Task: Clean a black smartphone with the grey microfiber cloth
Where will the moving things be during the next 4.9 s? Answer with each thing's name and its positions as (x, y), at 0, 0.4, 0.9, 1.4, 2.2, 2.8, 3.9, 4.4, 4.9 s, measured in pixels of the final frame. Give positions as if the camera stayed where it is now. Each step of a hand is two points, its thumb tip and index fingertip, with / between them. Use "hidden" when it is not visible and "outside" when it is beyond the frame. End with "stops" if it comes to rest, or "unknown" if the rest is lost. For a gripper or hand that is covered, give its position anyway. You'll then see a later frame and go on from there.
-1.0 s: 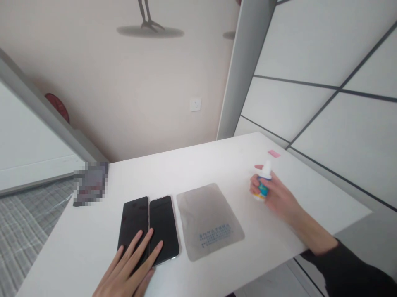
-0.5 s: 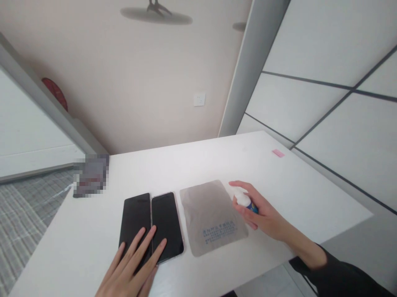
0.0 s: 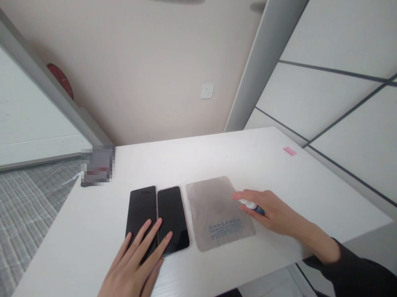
small white and blue spray bottle: (254, 207) (253, 210) (278, 185) (298, 164) stops
grey microfiber cloth: (218, 211) (218, 211) (218, 211) (218, 211) (223, 226) (227, 238) (231, 229) (224, 244) (220, 237)
black-screen smartphone with white back: (142, 221) (142, 221) (142, 221) (127, 227) (226, 262) (231, 230) (222, 242) (230, 231) (232, 230)
left hand: (157, 260)/(172, 233) (158, 259)/(173, 232) (150, 253)/(146, 222) (131, 247)/(105, 219) (199, 291)/(202, 236) (213, 264)/(200, 221) (216, 270)/(200, 222) (214, 272)/(200, 221) (209, 268)/(199, 222)

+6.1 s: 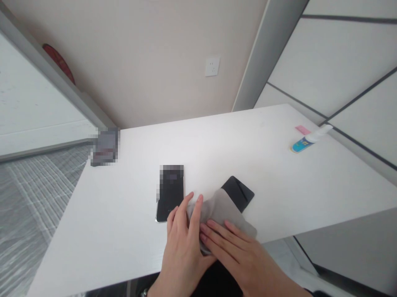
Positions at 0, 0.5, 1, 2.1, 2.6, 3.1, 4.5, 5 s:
grey microfiber cloth: (220, 219) (232, 204) (228, 205) (219, 216) (221, 208) (230, 204) (239, 192) (228, 206)
black-screen smartphone with white back: (230, 204) (214, 221) (211, 223) (231, 200) (233, 204) (217, 224) (222, 209) (224, 210)
left hand: (209, 236)/(202, 196) (212, 242)/(203, 196) (211, 237)/(204, 196) (209, 235)/(202, 194) (211, 232)/(202, 194) (213, 231)/(203, 194) (209, 229)/(200, 192) (207, 228)/(195, 192)
right hand: (223, 290)/(211, 216) (234, 283)/(221, 210) (224, 269)/(209, 206) (222, 281)/(207, 211) (225, 265)/(216, 199) (235, 270)/(216, 207) (223, 257)/(216, 196) (222, 267)/(212, 202)

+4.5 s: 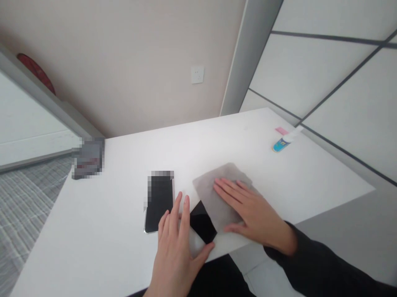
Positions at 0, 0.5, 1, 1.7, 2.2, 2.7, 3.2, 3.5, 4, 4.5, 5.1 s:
grey microfiber cloth: (226, 196) (217, 210) (228, 199) (226, 200) (209, 216) (210, 227) (228, 201) (223, 206) (223, 211) (216, 229) (220, 232)
black-screen smartphone with white back: (211, 214) (213, 215) (207, 204) (204, 211) (216, 214) (224, 218) (220, 226) (221, 232) (222, 245) (221, 218) (222, 217)
left hand: (200, 237)/(188, 199) (198, 235)/(182, 200) (197, 230)/(180, 200) (196, 220)/(191, 199) (193, 232)/(203, 220) (185, 240)/(199, 228) (188, 236)/(202, 221) (183, 248)/(202, 226) (192, 258)/(203, 230) (197, 257)/(192, 217) (193, 260)/(188, 213)
right hand: (214, 264)/(204, 202) (212, 276)/(201, 208) (213, 236)/(211, 191) (215, 236)/(209, 195) (201, 284)/(196, 214) (212, 264)/(204, 221) (219, 228)/(211, 194) (220, 226)/(210, 194) (210, 233)/(208, 196) (204, 273)/(196, 223) (204, 267)/(197, 223)

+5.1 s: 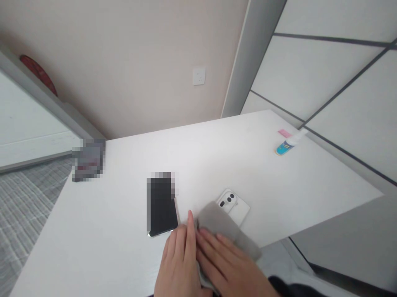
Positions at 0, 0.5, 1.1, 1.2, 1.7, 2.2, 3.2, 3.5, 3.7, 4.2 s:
grey microfiber cloth: (223, 237) (227, 216) (224, 223) (224, 228) (235, 218) (223, 234) (219, 241) (219, 242) (221, 237) (232, 222)
black-screen smartphone with white back: (225, 221) (215, 236) (217, 236) (224, 229) (218, 233) (228, 221) (225, 221) (226, 220) (226, 220) (215, 232)
left hand: (195, 266)/(190, 217) (199, 260)/(185, 218) (199, 260)/(184, 216) (199, 260)/(184, 217) (199, 261)/(185, 216) (196, 264)/(189, 218) (193, 262)/(190, 218) (192, 266)/(190, 218) (192, 264)/(190, 218) (205, 254)/(192, 221)
right hand: (208, 274)/(200, 227) (208, 273)/(205, 218) (208, 273)/(204, 221) (205, 275)/(201, 224) (222, 280)/(214, 217) (216, 285)/(205, 225) (211, 271)/(200, 228) (212, 271)/(201, 227) (211, 276)/(203, 224) (224, 273)/(222, 203)

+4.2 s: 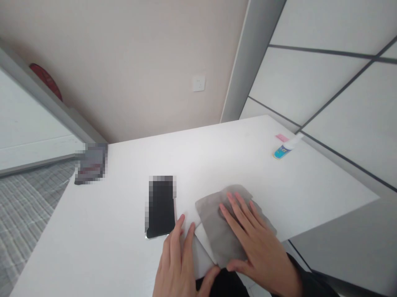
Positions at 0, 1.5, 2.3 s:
grey microfiber cloth: (231, 224) (216, 223) (211, 242)
black-screen smartphone with white back: (214, 235) (221, 227) (224, 223)
left hand: (204, 258)/(191, 224) (195, 246)/(191, 223) (189, 252)/(201, 236)
right hand: (222, 276)/(220, 206) (208, 294)/(203, 217) (212, 260)/(207, 224)

